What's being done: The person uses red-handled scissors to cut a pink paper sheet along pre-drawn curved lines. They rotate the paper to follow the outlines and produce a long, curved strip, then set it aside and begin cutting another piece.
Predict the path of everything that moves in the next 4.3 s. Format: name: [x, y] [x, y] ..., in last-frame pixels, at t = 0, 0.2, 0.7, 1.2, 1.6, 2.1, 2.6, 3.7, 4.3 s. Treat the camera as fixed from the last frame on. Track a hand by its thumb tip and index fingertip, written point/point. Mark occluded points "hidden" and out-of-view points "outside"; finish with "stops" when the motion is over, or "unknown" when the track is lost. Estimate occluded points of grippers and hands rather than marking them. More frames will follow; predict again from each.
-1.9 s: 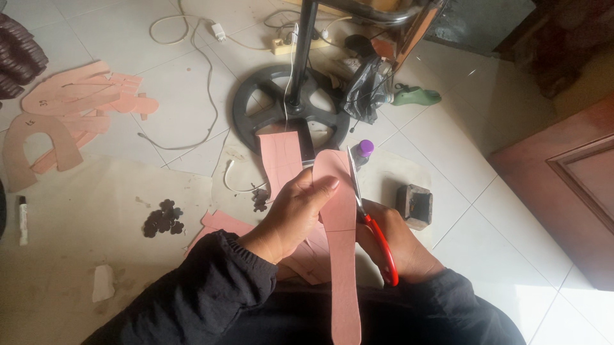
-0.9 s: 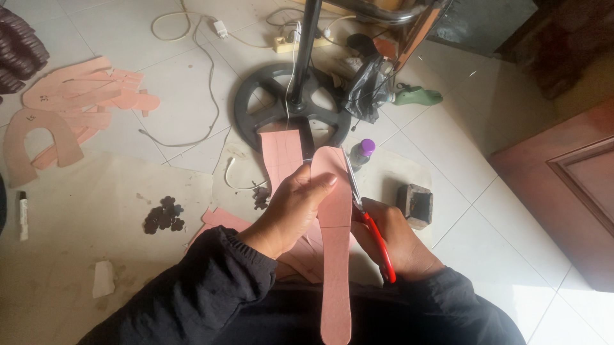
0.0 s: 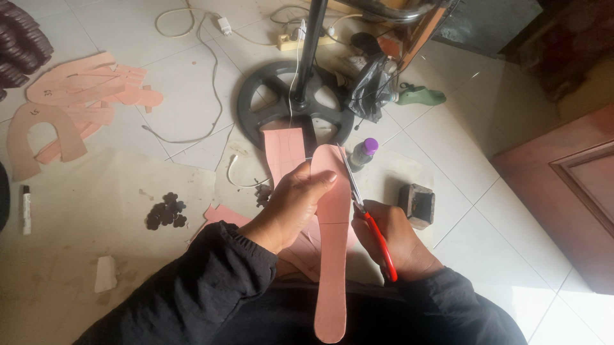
pink insole-shaped paper cutout: [333, 235] [337, 242] [333, 242] [332, 247] [331, 247] [330, 251] [328, 251] [302, 258] [288, 252]
left hand: [333, 174]/[338, 174] [340, 182]/[345, 182] [338, 183]/[342, 183] [343, 189]/[352, 187] [343, 188]/[351, 189] [345, 195]/[352, 195] [343, 193]/[332, 182] [342, 186]/[350, 189] [342, 191]/[352, 196]
right hand: [358, 225]/[359, 226] [358, 223]/[357, 220] [360, 224]/[362, 225] [360, 222]/[361, 220] [362, 224]/[361, 226] [359, 222]/[361, 220] [366, 221]/[371, 227] [362, 230]/[365, 231] [368, 235]/[372, 238]

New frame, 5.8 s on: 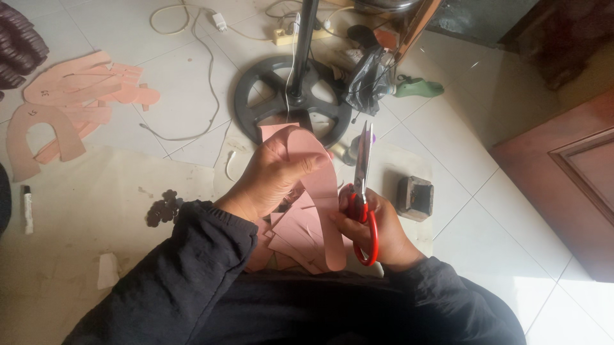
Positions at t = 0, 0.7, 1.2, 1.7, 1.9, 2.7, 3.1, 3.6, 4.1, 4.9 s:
red-handled scissors: [362, 195] [357, 197] [355, 204] [357, 205] [355, 207] [354, 205] [356, 202] stops
pink insole-shaped paper cutout: [324, 194] [322, 203] [327, 215] [331, 223] [332, 223] [337, 229] [337, 223] [333, 224] [333, 227] [336, 222]
left hand: [322, 159]/[321, 145] [323, 160]/[329, 145] [326, 165]/[328, 147] [329, 169]/[332, 156] [332, 170]/[334, 156] [332, 171]/[333, 154] [329, 169]/[329, 150] [327, 172]/[330, 158] [328, 174]/[331, 159] [328, 169]/[329, 155]
right hand: [334, 218]/[342, 209] [329, 222]/[337, 216] [345, 225]/[337, 225] [346, 222]/[344, 216] [346, 226]/[342, 221] [349, 220]/[346, 220] [349, 218]/[345, 221] [352, 226]/[345, 220] [354, 225]/[348, 221] [354, 220]/[347, 222]

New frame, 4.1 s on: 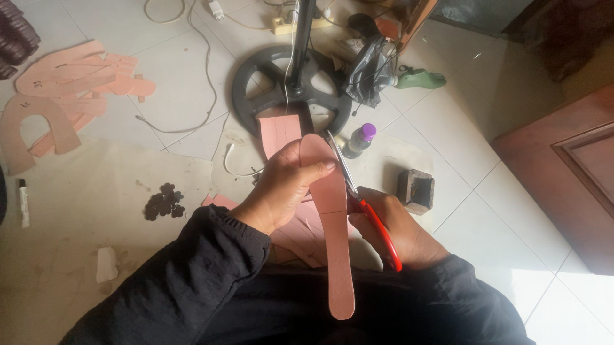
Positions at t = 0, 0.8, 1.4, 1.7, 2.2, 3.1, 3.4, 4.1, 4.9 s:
red-handled scissors: [356, 196] [358, 193] [388, 181] [398, 183] [399, 194] hidden hidden [402, 189] [388, 202]
pink insole-shaped paper cutout: [334, 220] [337, 215] [278, 166] [213, 189] [217, 238] [198, 233] [198, 233] [145, 235] [152, 207]
left hand: [328, 164]/[331, 149] [328, 159]/[330, 144] [260, 126]/[259, 116] [198, 159]/[191, 152] [192, 230]/[186, 227] [170, 234]/[164, 237] [160, 222]/[166, 221] [130, 257]/[133, 262] [164, 223]/[161, 228]
right hand: [356, 218]/[349, 214] [355, 213]/[348, 215] [357, 206]/[354, 212] [367, 206]/[363, 209] [372, 224]/[374, 228] unknown

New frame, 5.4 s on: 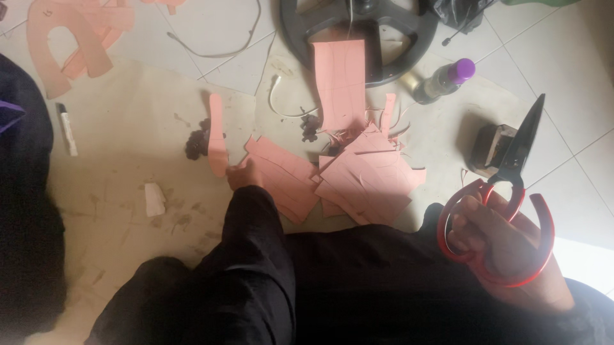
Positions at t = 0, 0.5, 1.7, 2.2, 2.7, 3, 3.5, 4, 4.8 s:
red-handled scissors: [506, 182] [527, 206] [518, 216] [524, 177] [514, 154] [540, 151] [605, 92] [455, 143] [456, 150]
pink paper strip with drawn outline: [286, 161] [286, 161] [321, 118] [478, 74] [561, 105] [568, 98] outside outside [404, 41]
left hand: [250, 154]/[233, 156] [293, 159]/[261, 157] [317, 110]/[314, 109] [408, 80]/[412, 90] [456, 105]/[468, 119] [455, 100]/[474, 78] [490, 85]/[500, 70] [445, 61]/[440, 46] [445, 81]/[459, 91]
right hand: [472, 201]/[469, 205] [493, 228]/[485, 239] [476, 230]/[472, 244] [477, 185]/[472, 190] [455, 171]/[475, 168] [470, 169]/[495, 163] [529, 113]/[537, 116] [423, 170]/[415, 150] [430, 179]/[419, 153]

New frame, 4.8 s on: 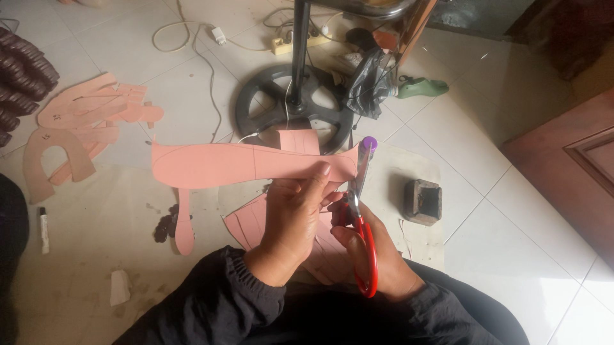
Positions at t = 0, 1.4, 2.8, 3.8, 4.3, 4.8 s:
red-handled scissors: [355, 211] [357, 215] [369, 226] [373, 231] stops
pink paper strip with drawn outline: [254, 163] [252, 191] [261, 166] [259, 153] [270, 147] [272, 140]
left hand: [324, 169]/[336, 173] [322, 178]/[336, 176] [335, 190]/[342, 187] [331, 187]/[339, 191] [340, 195]/[345, 196] [335, 196]/[347, 193]
right hand: [341, 234]/[333, 216] [346, 233]/[345, 234] [358, 249]/[356, 241] [367, 249]/[368, 248] [367, 252]/[370, 246] [369, 256]/[372, 250]

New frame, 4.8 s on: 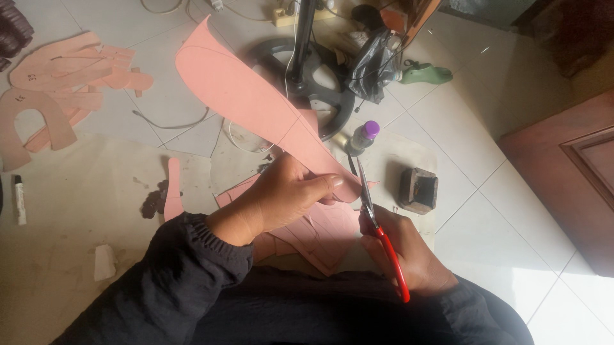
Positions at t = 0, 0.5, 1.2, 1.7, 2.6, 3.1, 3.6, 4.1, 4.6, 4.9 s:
red-handled scissors: [373, 220] [371, 218] [365, 219] [362, 220] [360, 219] [361, 220] [364, 219] [370, 223] [366, 221] [363, 223]
pink paper strip with drawn outline: [273, 115] [287, 95] [305, 93] [307, 91] [310, 107] [309, 108] [333, 117] [325, 122] [323, 122] [315, 126]
left hand: [338, 179]/[350, 177] [337, 165]/[342, 162] [341, 175]/[324, 171] [335, 176]/[320, 173] [334, 183]/[321, 180] [335, 182]/[321, 182] [341, 180]/[347, 187] [343, 184]/[350, 190] [341, 181]/[349, 189] [330, 169]/[335, 165]
right hand: [367, 242]/[370, 236] [363, 237]/[366, 235] [358, 242]/[360, 236] [357, 240]/[363, 241] [352, 240]/[356, 236] [354, 239]/[359, 240] [355, 241]/[352, 232] [361, 242]/[364, 244] [361, 238]/[361, 243] [357, 240]/[356, 241]

